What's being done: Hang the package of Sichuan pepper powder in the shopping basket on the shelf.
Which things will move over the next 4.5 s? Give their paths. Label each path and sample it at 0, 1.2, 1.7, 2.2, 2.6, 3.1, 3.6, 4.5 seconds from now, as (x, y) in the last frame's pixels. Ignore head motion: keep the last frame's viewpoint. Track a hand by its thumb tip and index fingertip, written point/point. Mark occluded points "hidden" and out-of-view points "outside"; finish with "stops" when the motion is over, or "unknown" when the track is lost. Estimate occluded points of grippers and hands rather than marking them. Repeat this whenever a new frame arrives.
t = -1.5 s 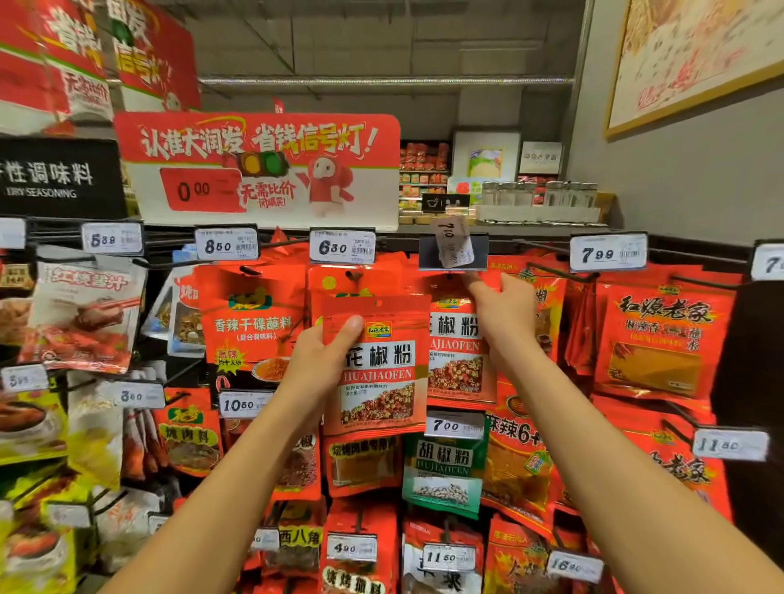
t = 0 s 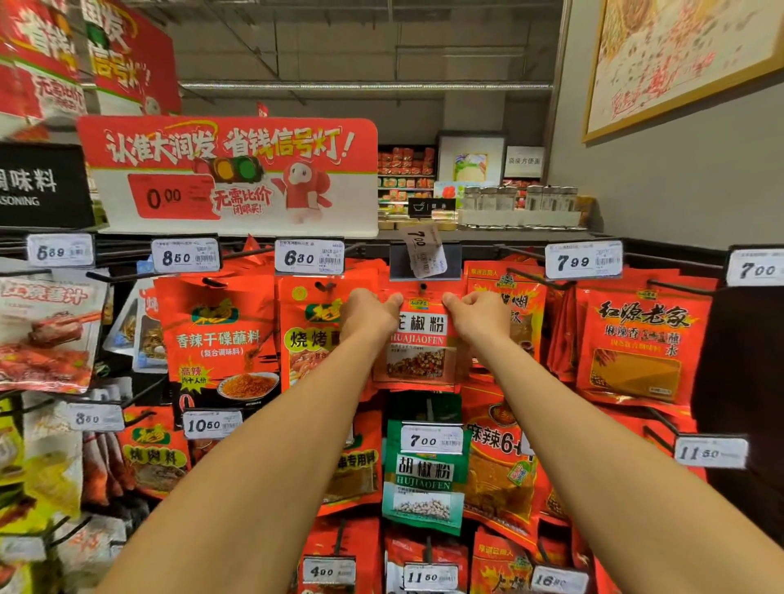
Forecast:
left hand: (399, 292)/(386, 308) outside unknown
right hand: (445, 291)/(451, 313) outside outside outside outside outside outside outside

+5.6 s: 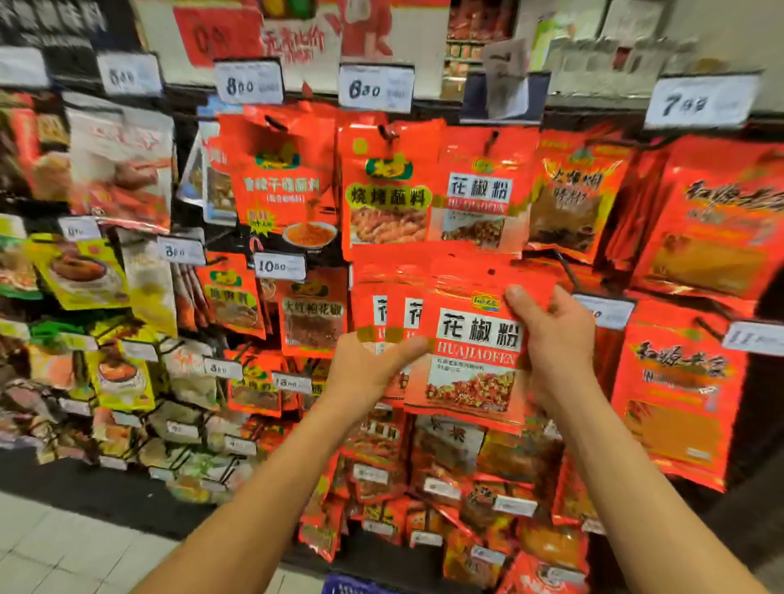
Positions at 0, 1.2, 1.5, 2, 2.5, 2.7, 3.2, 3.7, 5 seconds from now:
red Sichuan pepper powder packet: (372, 321) (303, 215) (298, 212) (307, 211) (344, 207) (374, 208) (356, 220) (359, 227) (479, 212)
red Sichuan pepper powder packet: (408, 321) (365, 237) (364, 239) (377, 241) (416, 234) (453, 231) (474, 215) (464, 209) hidden
red Sichuan pepper powder packet: (475, 347) (477, 204) (476, 204) (473, 209) (493, 209) hidden hidden hidden hidden
left hand: (428, 341)/(416, 328) (351, 240)/(339, 268) (344, 237)/(326, 270) (356, 240)/(328, 280) (396, 239)/(376, 266) (411, 221)/(416, 236) (347, 215)/(349, 238) (348, 221)/(348, 259) (448, 152)/(452, 188)
right hand: (504, 290)/(506, 290) (514, 143)/(513, 166) (507, 135)/(513, 165) (501, 138)/(507, 173) (483, 170)/(488, 178) (475, 166)/(480, 179) (505, 147)/(506, 162) (498, 145)/(512, 185) (518, 139)/(524, 172)

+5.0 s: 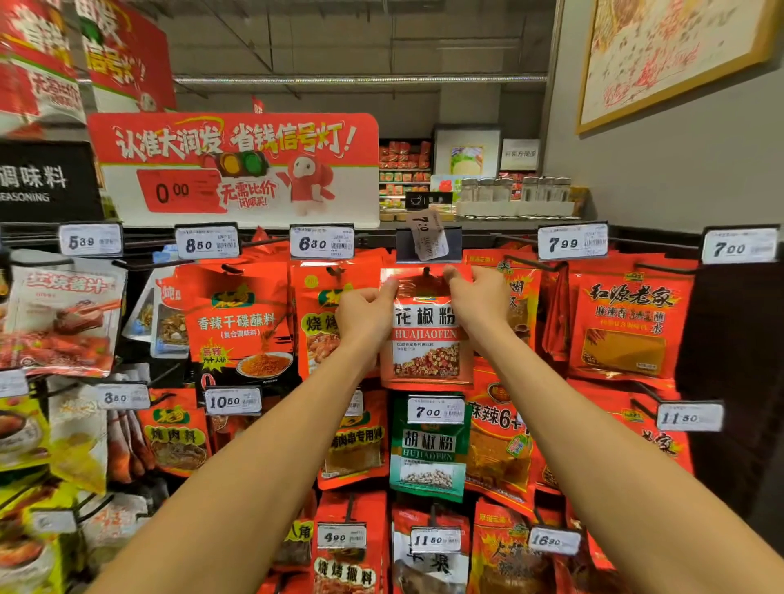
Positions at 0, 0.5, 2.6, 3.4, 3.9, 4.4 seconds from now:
left hand: (391, 278)/(399, 308) (393, 283)/(387, 303) outside outside outside outside
right hand: (447, 264)/(457, 292) (450, 274)/(454, 302) outside outside outside outside

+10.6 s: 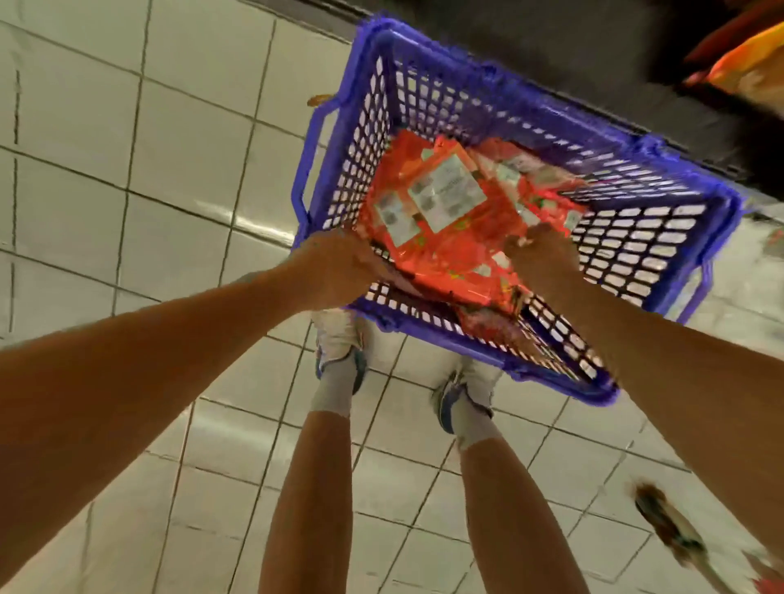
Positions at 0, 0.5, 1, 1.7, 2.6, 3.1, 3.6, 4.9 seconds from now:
red Sichuan pepper powder packet: (451, 202) (451, 202) (403, 199) (416, 201) outside hidden hidden hidden
red Sichuan pepper powder packet: hidden (500, 211) (502, 229) (496, 226) (702, 176) hidden hidden hidden
right hand: (499, 245)/(516, 248) (479, 224)/(490, 242) (422, 218)/(428, 212) (521, 259)/(530, 277) unknown

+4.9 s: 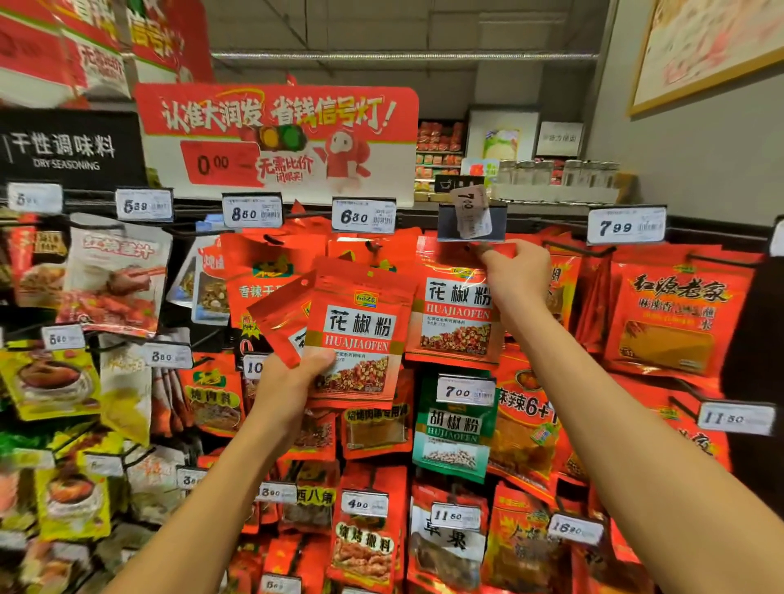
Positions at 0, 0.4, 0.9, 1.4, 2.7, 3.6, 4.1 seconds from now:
red Sichuan pepper powder packet: (287, 325) (315, 321) (342, 319) (363, 336) (410, 334) (463, 311) (458, 302)
red Sichuan pepper powder packet: (356, 336) (385, 337) (415, 331) (454, 308) (478, 302) hidden hidden
red Sichuan pepper powder packet: (456, 306) (465, 313) (475, 307) hidden hidden hidden hidden
left hand: (335, 352)/(337, 355) (363, 352)/(365, 336) (388, 341)/(388, 325) (357, 319)/(359, 325) (401, 322)/(400, 316) (434, 253)/(432, 279) (421, 264)/(416, 277)
right hand: (480, 247)/(484, 262) (476, 247)/(484, 263) (484, 255)/(490, 268) (475, 253)/(477, 255) (478, 267)/(479, 273) (485, 248)/(498, 278) (486, 262)/(494, 288)

